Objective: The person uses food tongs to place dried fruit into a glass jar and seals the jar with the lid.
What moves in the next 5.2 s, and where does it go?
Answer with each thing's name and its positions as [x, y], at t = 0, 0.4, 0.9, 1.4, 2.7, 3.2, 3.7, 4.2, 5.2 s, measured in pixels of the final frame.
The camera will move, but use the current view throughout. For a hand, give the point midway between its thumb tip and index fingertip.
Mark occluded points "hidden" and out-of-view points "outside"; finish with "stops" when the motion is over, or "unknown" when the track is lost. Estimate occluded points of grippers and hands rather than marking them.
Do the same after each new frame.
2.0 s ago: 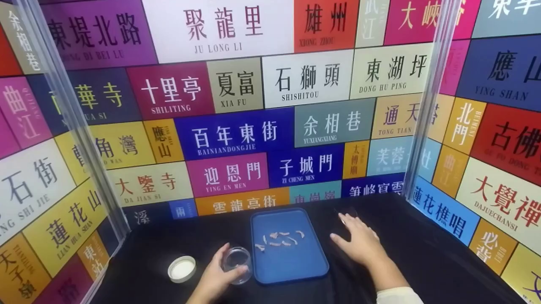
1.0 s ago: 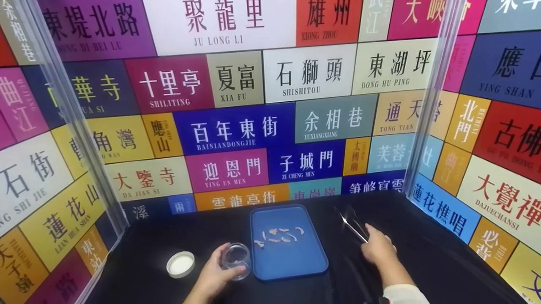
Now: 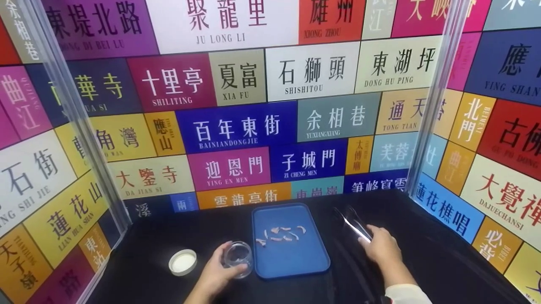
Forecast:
metal tongs with black tips: [355, 225] [343, 220] [326, 224] [321, 232] [320, 234] [316, 230] [301, 228] [281, 235] [265, 250]
right hand: [370, 227] [359, 223] [341, 225] [336, 233] [334, 235] [331, 231] [315, 229] [296, 236] [281, 251]

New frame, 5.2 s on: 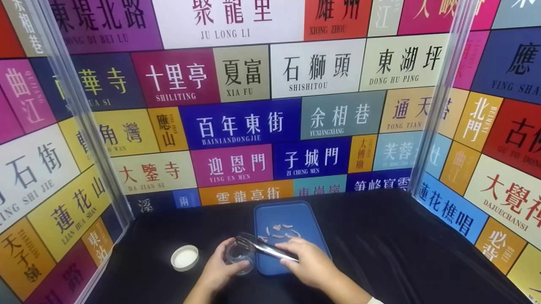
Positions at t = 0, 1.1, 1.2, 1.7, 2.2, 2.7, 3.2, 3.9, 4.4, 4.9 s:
metal tongs with black tips: [267, 247] [285, 230] [289, 228] [307, 228] [313, 231] [315, 233] [316, 233] [317, 233] [316, 230] [301, 227]
right hand: [283, 248] [301, 231] [305, 229] [324, 230] [329, 233] [331, 236] [332, 235] [332, 235] [331, 233] [315, 230]

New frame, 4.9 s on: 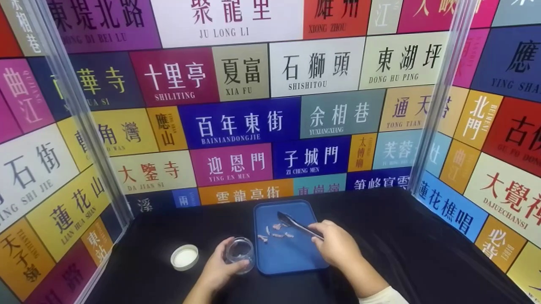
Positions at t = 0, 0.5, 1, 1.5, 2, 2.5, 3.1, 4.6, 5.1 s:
metal tongs with black tips: [301, 226] [282, 235] [268, 245] [266, 247] [266, 248] [266, 247] [283, 231] [305, 235] [307, 235]
right hand: [315, 229] [297, 236] [284, 247] [281, 249] [282, 250] [282, 248] [299, 234] [323, 237] [324, 237]

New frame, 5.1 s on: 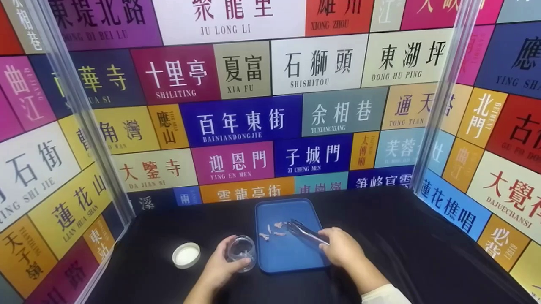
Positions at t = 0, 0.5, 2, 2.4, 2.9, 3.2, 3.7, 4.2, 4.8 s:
metal tongs with black tips: [309, 233] [310, 233] [299, 228] [287, 231] [274, 241] [269, 244] [267, 245] [268, 243] [285, 230]
right hand: [326, 236] [326, 236] [314, 231] [303, 232] [290, 242] [285, 245] [283, 246] [284, 245] [302, 232]

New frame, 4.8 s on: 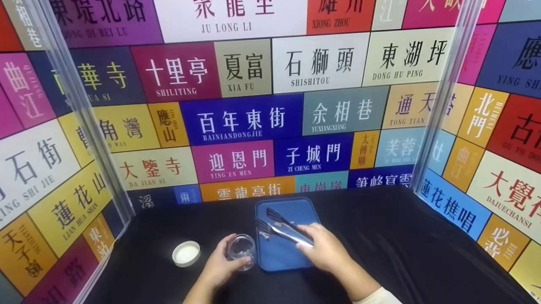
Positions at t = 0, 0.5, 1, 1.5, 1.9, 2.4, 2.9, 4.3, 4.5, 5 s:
metal tongs with black tips: [286, 229] [298, 225] [302, 224] [302, 223] [303, 223] [304, 224] [304, 225] [292, 223] [286, 224] [271, 234]
right hand: [302, 231] [314, 228] [318, 226] [319, 224] [319, 223] [320, 226] [319, 227] [308, 225] [302, 226] [288, 235]

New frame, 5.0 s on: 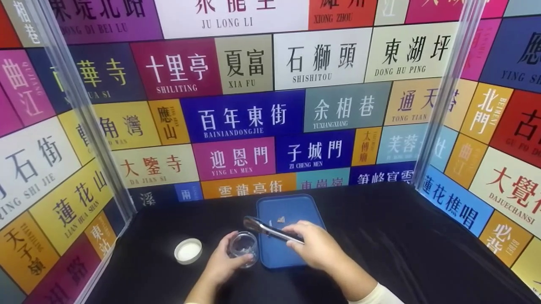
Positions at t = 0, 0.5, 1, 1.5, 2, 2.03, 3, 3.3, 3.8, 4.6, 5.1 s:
metal tongs with black tips: [273, 231] [269, 237] [268, 237] [270, 233] [285, 225] [286, 225] [298, 228] [298, 229] stops
right hand: [290, 233] [285, 238] [284, 238] [287, 234] [301, 227] [302, 227] [315, 229] [315, 231] stops

